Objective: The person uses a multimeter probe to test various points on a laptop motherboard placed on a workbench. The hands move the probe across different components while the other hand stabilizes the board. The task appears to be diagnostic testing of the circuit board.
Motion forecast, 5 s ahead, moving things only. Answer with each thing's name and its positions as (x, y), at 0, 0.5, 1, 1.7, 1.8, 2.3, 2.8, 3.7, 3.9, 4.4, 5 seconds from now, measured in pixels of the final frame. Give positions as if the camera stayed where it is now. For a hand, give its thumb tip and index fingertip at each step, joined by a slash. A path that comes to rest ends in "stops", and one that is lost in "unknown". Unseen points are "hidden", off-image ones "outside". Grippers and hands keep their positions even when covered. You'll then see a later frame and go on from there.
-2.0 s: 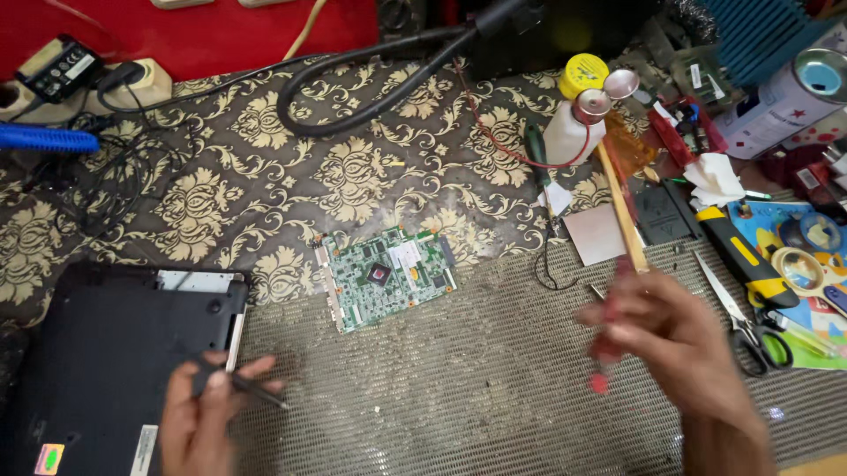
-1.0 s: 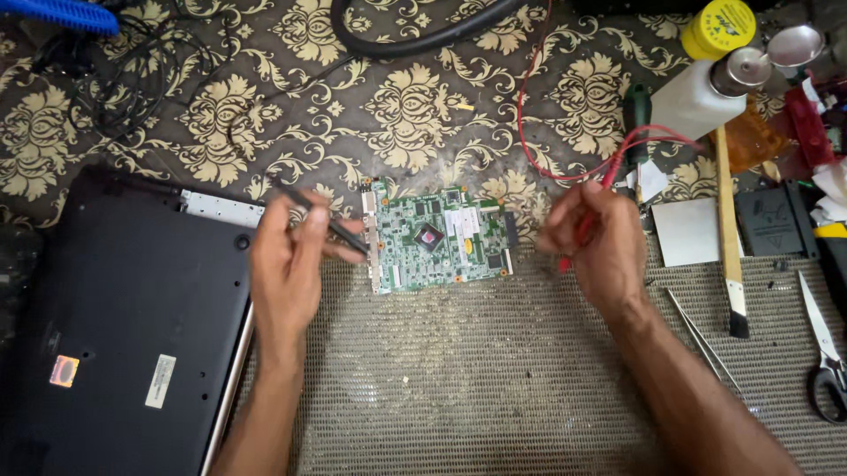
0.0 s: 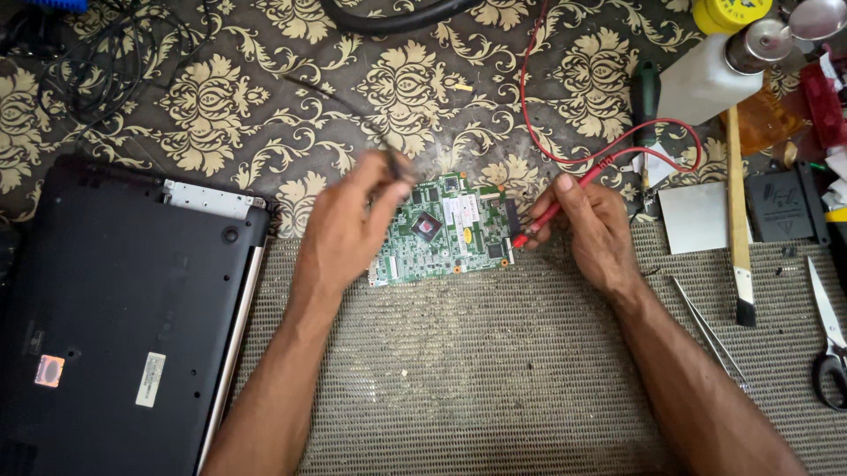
red multimeter probe: (556, 209) (561, 204) (551, 195) (502, 229) (508, 229) (500, 238) (498, 238) stops
black multimeter probe: (393, 161) (373, 162) stops
left hand: (398, 188)/(402, 168) (393, 267)/(360, 178) (397, 284)/(364, 195) stops
right hand: (560, 174)/(530, 212) (564, 180)/(539, 200) (554, 177)/(534, 197) (458, 231)/(459, 245) (461, 231)/(470, 246) (454, 242)/(464, 252) stops

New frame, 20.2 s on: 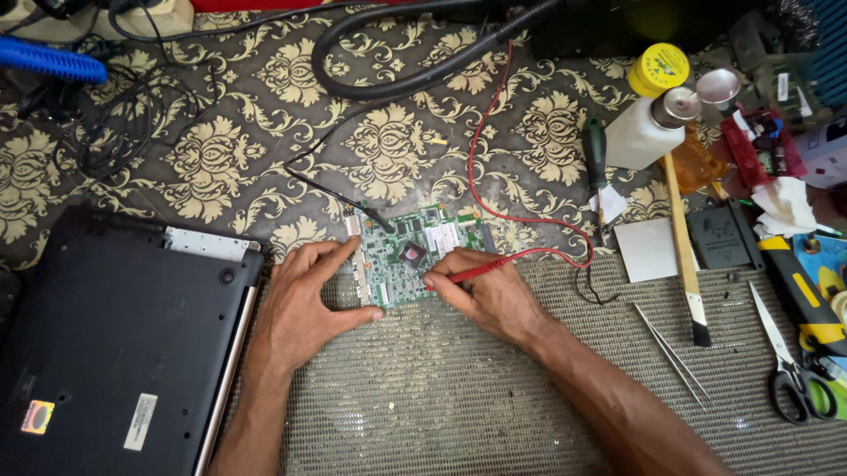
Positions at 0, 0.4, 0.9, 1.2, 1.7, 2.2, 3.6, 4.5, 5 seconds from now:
red multimeter probe: (468, 274) (492, 261) (474, 281) (472, 288) (464, 297) (464, 293) stops
right hand: (431, 277)/(433, 285) (447, 273)/(444, 266) (432, 292)/(431, 290) (432, 297)/(432, 295) (434, 298)/(438, 294) (429, 296)/(435, 289) (429, 295)/(435, 291) (425, 296)/(429, 292) (426, 296)/(426, 290)

